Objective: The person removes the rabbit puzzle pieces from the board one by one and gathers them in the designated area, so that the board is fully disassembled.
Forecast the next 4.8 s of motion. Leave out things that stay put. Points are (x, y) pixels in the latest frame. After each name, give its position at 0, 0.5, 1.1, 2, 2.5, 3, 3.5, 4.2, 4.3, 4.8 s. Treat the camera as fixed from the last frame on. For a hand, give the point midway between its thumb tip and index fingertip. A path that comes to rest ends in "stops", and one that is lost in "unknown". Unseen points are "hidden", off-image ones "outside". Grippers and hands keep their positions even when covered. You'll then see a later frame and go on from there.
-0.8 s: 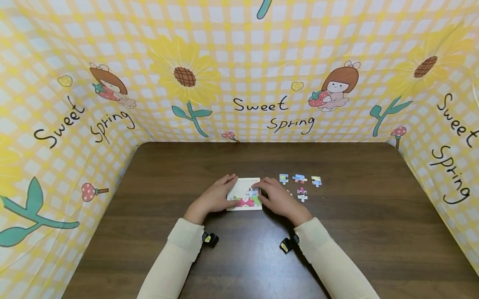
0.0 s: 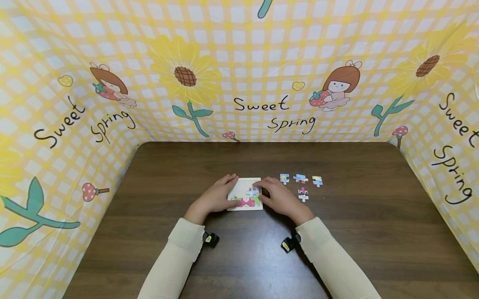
light blue and white puzzle piece: (254, 192) (254, 192) (262, 189) (317, 193) stops
right hand: (248, 190) (248, 190) (256, 188) (311, 191) (314, 193) (313, 194) (313, 195) (313, 193) (312, 192) (295, 184)

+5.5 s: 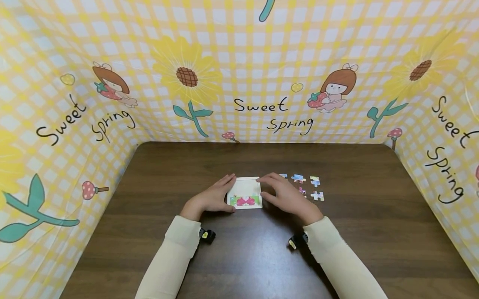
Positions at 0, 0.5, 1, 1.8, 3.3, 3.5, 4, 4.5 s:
right hand: (251, 186) (235, 190) (233, 194) (232, 196) (229, 196) (229, 196) (230, 194) (230, 191)

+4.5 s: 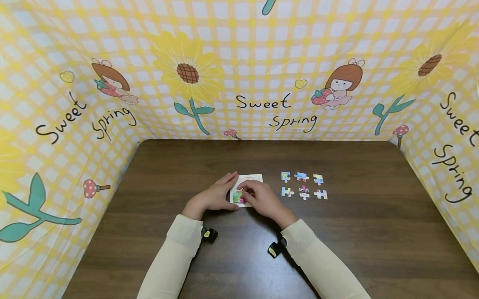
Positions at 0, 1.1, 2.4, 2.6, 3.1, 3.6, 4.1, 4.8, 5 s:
green corner puzzle piece with yellow spot: (237, 196) (285, 206) stops
right hand: (232, 190) (276, 199) (277, 196) (268, 193) (246, 187) (241, 190) (242, 193) stops

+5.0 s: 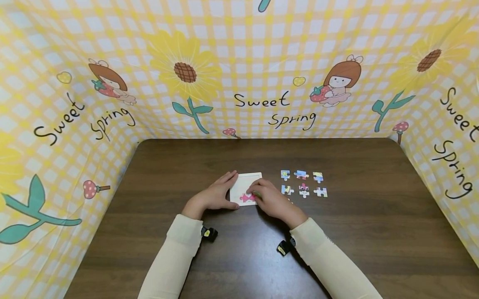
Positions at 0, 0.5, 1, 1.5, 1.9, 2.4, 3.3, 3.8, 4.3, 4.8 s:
pink puzzle piece: (247, 198) (247, 197) (247, 197) (246, 198) (246, 197) (247, 194) (290, 195) (304, 205) stops
right hand: (243, 194) (242, 195) (241, 196) (241, 197) (240, 196) (241, 192) (283, 195) (297, 203) stops

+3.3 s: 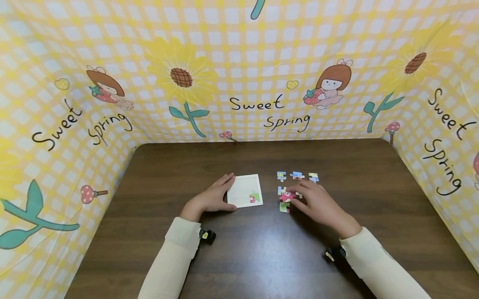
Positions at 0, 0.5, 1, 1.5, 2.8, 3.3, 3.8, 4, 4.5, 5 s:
pink puzzle piece: (287, 196) (300, 205) (302, 205) (301, 207) hidden hidden (307, 205) stops
right hand: (280, 196) (293, 203) (295, 205) (294, 205) (264, 186) (248, 191) (244, 197) stops

